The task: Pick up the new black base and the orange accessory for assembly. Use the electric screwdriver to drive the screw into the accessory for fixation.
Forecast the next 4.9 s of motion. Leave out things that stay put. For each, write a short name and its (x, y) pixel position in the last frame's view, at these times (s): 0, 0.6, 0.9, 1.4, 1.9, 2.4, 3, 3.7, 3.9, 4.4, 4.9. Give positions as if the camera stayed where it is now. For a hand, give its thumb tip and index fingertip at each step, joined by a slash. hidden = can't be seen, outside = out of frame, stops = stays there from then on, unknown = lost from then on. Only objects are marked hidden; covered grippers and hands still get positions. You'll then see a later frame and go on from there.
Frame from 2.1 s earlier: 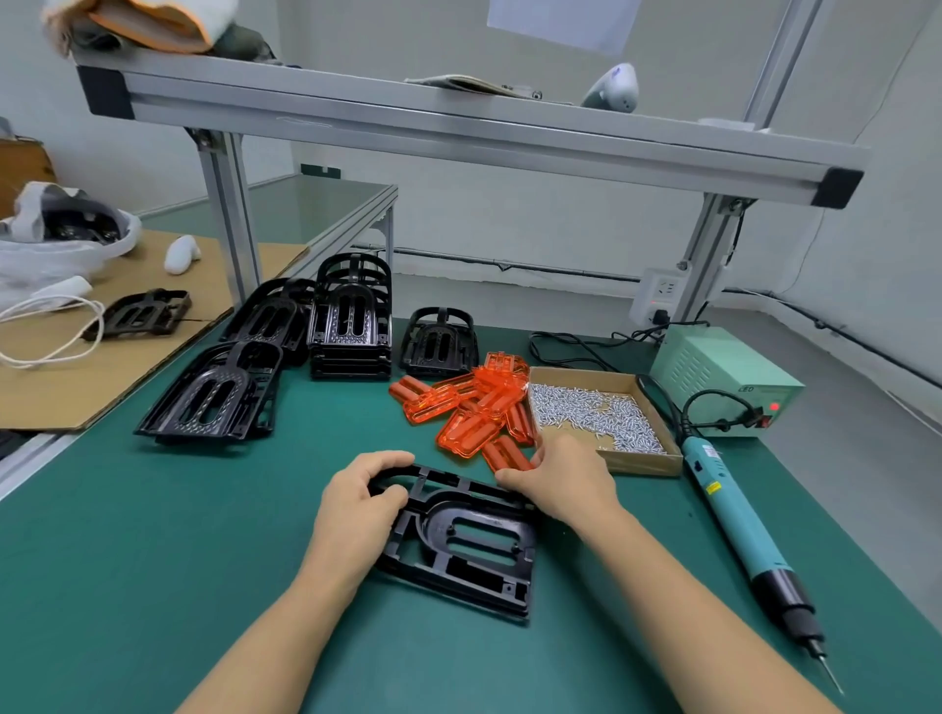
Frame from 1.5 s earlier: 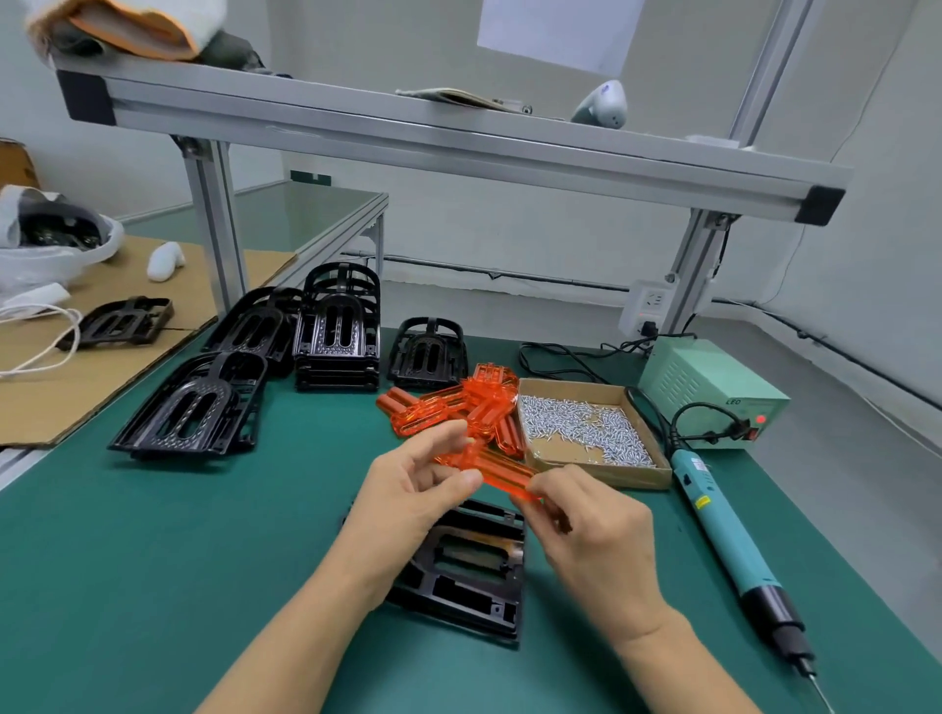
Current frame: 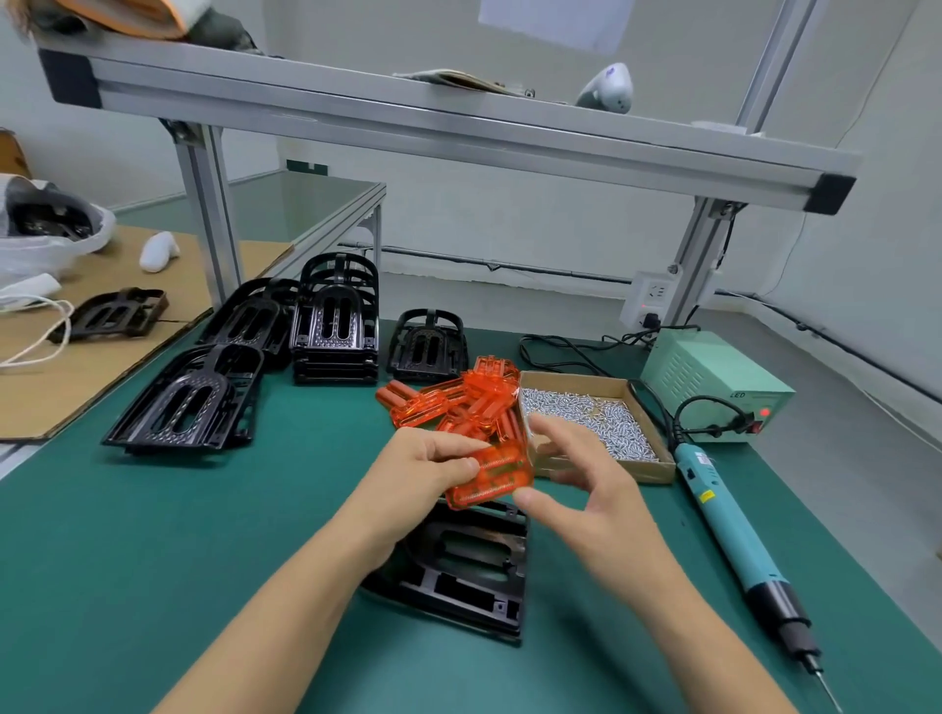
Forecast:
black plastic pedal base: (442, 565) (435, 554) (433, 547) (434, 549) (436, 550) (445, 543) stops
orange plastic reflector: (489, 476) (475, 532) (474, 536) (470, 546) (470, 544) (484, 536) stops
teal electric screwdriver: (742, 545) (742, 545) (742, 545) (742, 545) (742, 545) (742, 545) (744, 546) (801, 428) (787, 431) (759, 425) (752, 423)
left hand: (480, 465)/(507, 451) (402, 483)/(436, 469) (357, 489)/(403, 462) (351, 494)/(395, 465) (421, 487)/(440, 479) (486, 516)/(495, 512) (487, 516)/(499, 515) (495, 501)/(503, 505) (516, 460)/(525, 462) (544, 428)/(542, 428) (535, 434)/(547, 441)
right hand: (512, 490)/(521, 421) (487, 557)/(491, 499) (485, 552)/(485, 498) (481, 551)/(479, 501) (486, 540)/(487, 510) (626, 499)/(630, 458) (702, 526)/(740, 529) (722, 405)/(746, 384) (703, 401)/(735, 386) (712, 395)/(700, 393) (696, 394)/(691, 394)

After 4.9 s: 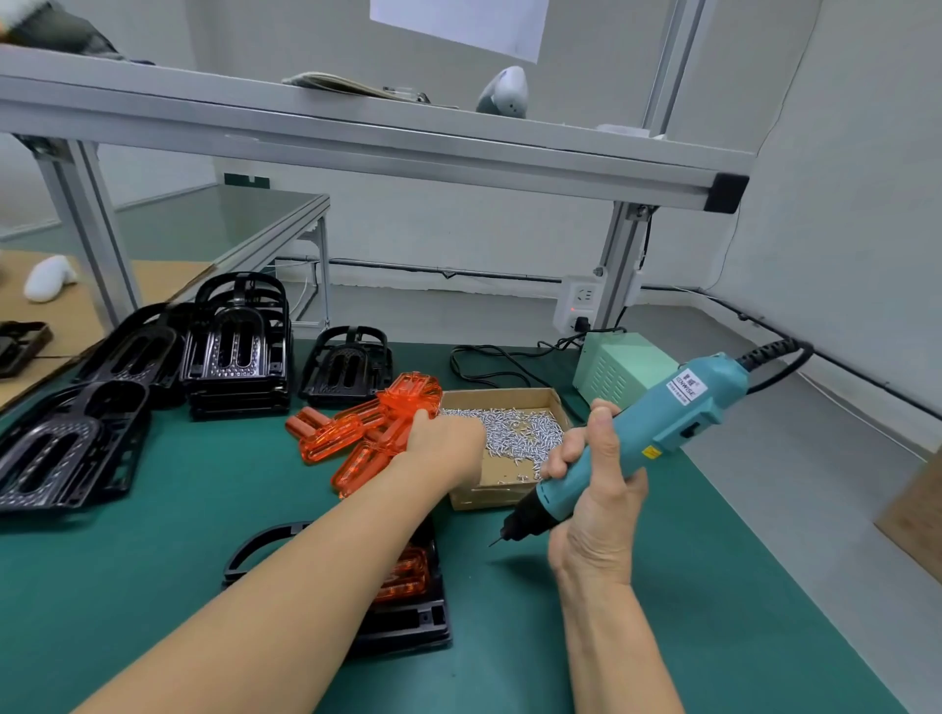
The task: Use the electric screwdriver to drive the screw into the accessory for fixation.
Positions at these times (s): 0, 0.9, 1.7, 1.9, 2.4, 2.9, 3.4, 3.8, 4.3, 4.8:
teal electric screwdriver: (630, 442) (625, 443) (600, 405) (622, 410) (591, 403) (580, 413) (565, 412) (561, 420) (483, 404) (430, 408)
small silver screw: hidden hidden hidden (457, 453) (429, 476) (433, 485) (428, 493) (430, 499) (424, 554) (420, 561)
left hand: (454, 455)/(465, 462) (479, 446)/(479, 453) (474, 440)/(478, 419) (454, 454)/(456, 438) (416, 492)/(414, 471) (417, 498)/(418, 476) (414, 500)/(414, 488) (416, 507)/(414, 488) (378, 543)/(422, 557) (371, 549)/(424, 559)
right hand: (593, 408)/(590, 407) (588, 408)/(586, 412) (562, 378)/(577, 376) (586, 375)/(604, 378) (592, 359)/(593, 371) (582, 367)/(586, 372) (550, 374)/(561, 364) (553, 376)/(563, 372) (465, 395)/(473, 378) (414, 410)/(427, 387)

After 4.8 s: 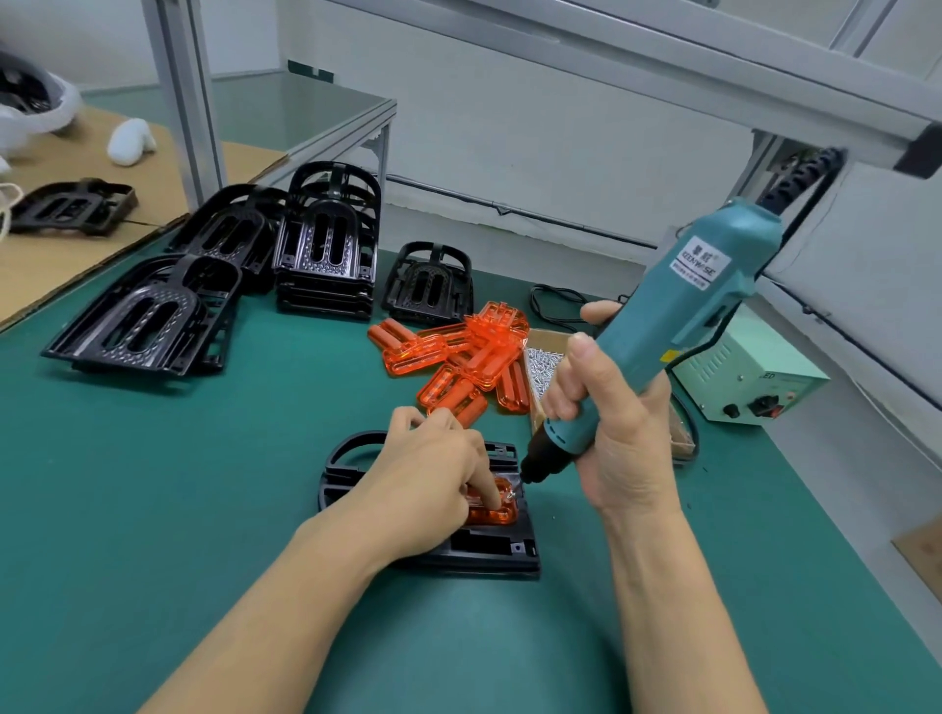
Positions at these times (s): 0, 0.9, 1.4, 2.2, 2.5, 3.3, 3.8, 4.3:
teal electric screwdriver: (651, 336) (616, 335) (605, 333) (641, 345) (668, 346) (839, 393) (838, 397) (817, 394)
left hand: (463, 471)/(515, 490) (462, 471)/(511, 493) (466, 471)/(509, 493) (465, 469)/(508, 491) (470, 470)/(516, 488) (549, 382)/(572, 373) (561, 405)/(562, 409) (560, 398)/(568, 409)
right hand: (560, 339)/(575, 316) (526, 347)/(540, 318) (514, 351)/(538, 322) (546, 365)/(558, 328) (576, 366)/(581, 332) (766, 341)/(794, 337) (758, 351)/(786, 347) (736, 351)/(764, 344)

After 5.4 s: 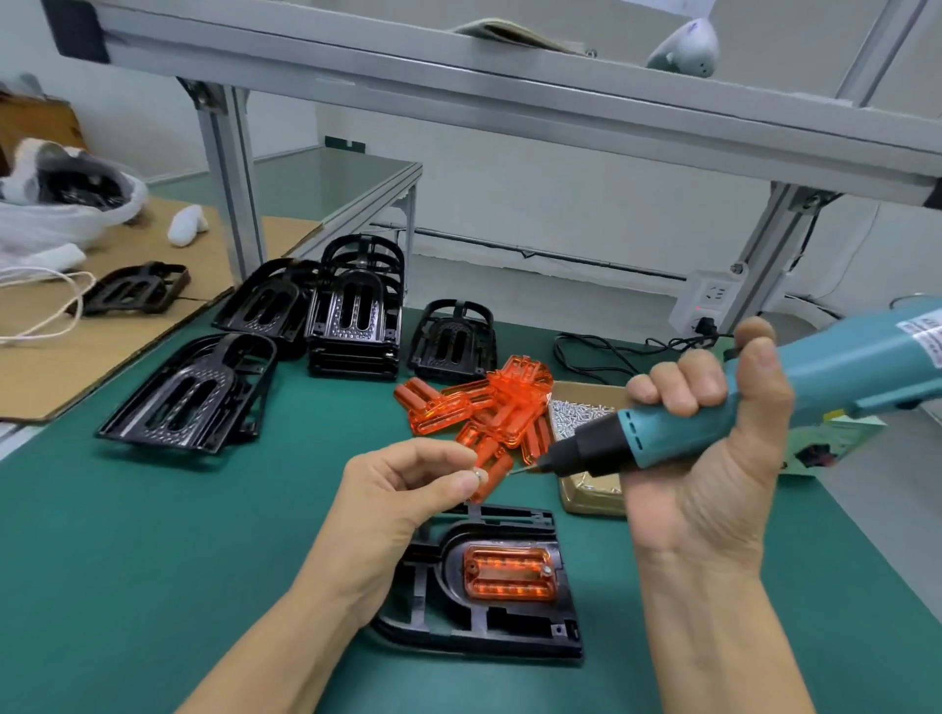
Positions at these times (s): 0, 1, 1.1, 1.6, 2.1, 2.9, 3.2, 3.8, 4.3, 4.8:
teal electric screwdriver: (765, 396) (758, 443) (757, 443) (740, 452) (711, 445) (514, 442) (478, 446) (510, 447) (499, 456) (558, 464)
small silver screw: (481, 474) (504, 492) (506, 495) (502, 501) (488, 515) (458, 574) (452, 577) (461, 580) (457, 589) (462, 582)
left hand: (484, 490)/(482, 459) (510, 514)/(499, 476) (516, 520)/(502, 479) (502, 512)/(502, 489) (445, 461)/(442, 415) (453, 523)/(463, 516) stops
right hand: (743, 341)/(748, 333) (759, 373)/(751, 354) (762, 375)/(753, 358) (732, 378)/(719, 357) (706, 359)/(700, 345) (498, 399)/(506, 383) (470, 410)/(472, 385) (472, 409)/(487, 383) (459, 424)/(473, 401) (512, 406)/(516, 387)

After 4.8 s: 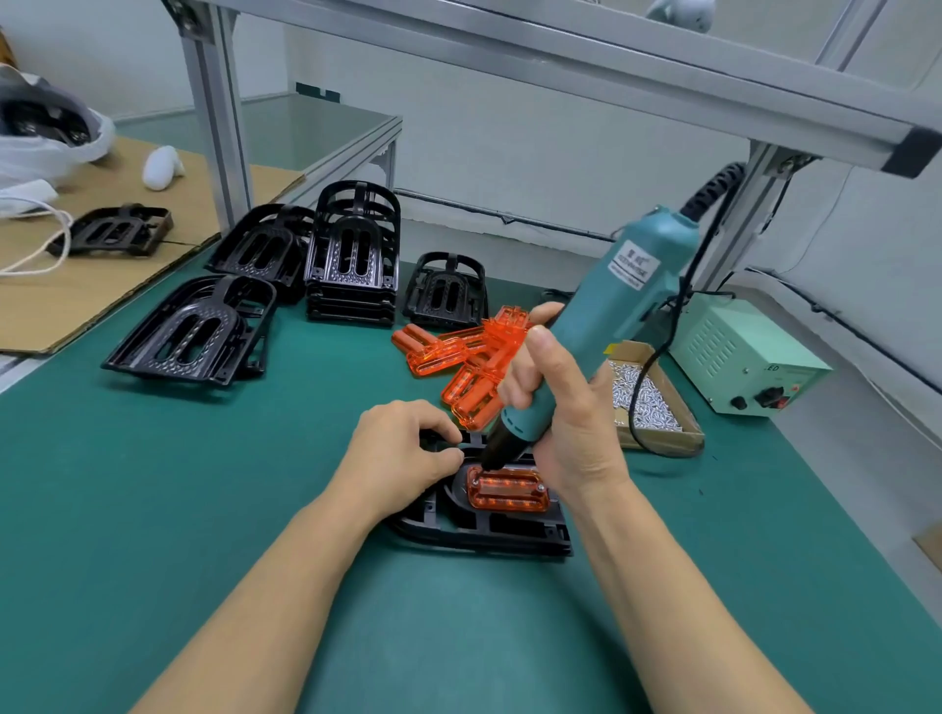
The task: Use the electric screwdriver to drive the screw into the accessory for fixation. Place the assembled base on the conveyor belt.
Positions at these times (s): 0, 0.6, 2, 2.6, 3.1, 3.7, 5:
black plastic pedal base: (473, 493) (472, 495) (474, 492) (475, 490) (475, 493) (470, 492) (244, 385)
orange plastic reflector: (508, 490) (508, 490) (508, 490) (508, 490) (508, 490) (508, 491) (265, 412)
teal electric screwdriver: (589, 333) (587, 327) (810, 541) (779, 526) (787, 534) (800, 538) hidden
left hand: (461, 451)/(463, 444) (462, 452)/(466, 444) (465, 451)/(475, 438) (463, 452)/(474, 439) (467, 442)/(473, 434) (472, 554)/(465, 421) (255, 401)/(149, 344)
right hand: (522, 328)/(524, 315) (517, 328)/(519, 308) (755, 494)/(802, 533) (714, 478)/(772, 507) (724, 439)/(754, 440) (502, 451)/(490, 411) (296, 372)/(290, 360)

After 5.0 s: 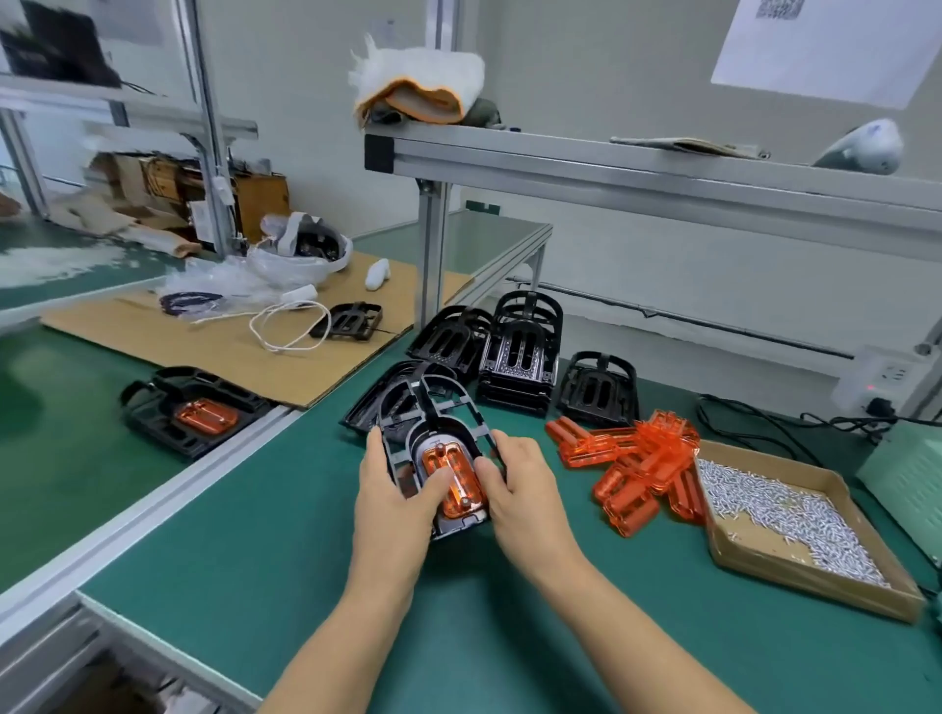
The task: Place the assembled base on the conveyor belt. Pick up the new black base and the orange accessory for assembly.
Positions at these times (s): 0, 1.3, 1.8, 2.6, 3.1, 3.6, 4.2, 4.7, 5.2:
black plastic pedal base: (439, 453) (94, 462) (94, 460) (109, 458) (109, 458) (109, 458) (109, 458) (109, 458) hidden
orange plastic reflector: (453, 478) (119, 471) (117, 465) (111, 466) (111, 466) (111, 466) (111, 466) hidden hidden
black plastic pedal base: (377, 399) (377, 399) (377, 399) (377, 399) (377, 399) (377, 399) (407, 386) (511, 415) (631, 465)
left hand: (449, 468)/(384, 413) (72, 482)/outside (55, 481)/outside (180, 415)/(129, 378) (363, 397)/(338, 366) (358, 409)/(339, 387) (369, 413)/(358, 373) (484, 470)/(468, 420) (598, 524)/(586, 466)
right hand: (480, 449)/(474, 438) (174, 482)/(150, 441) (176, 488)/(152, 450) (304, 431)/(328, 395) (406, 436)/(434, 403) (400, 442)/(429, 408) (421, 433)/(444, 401) (550, 454)/(544, 424) (668, 521)/(677, 479)

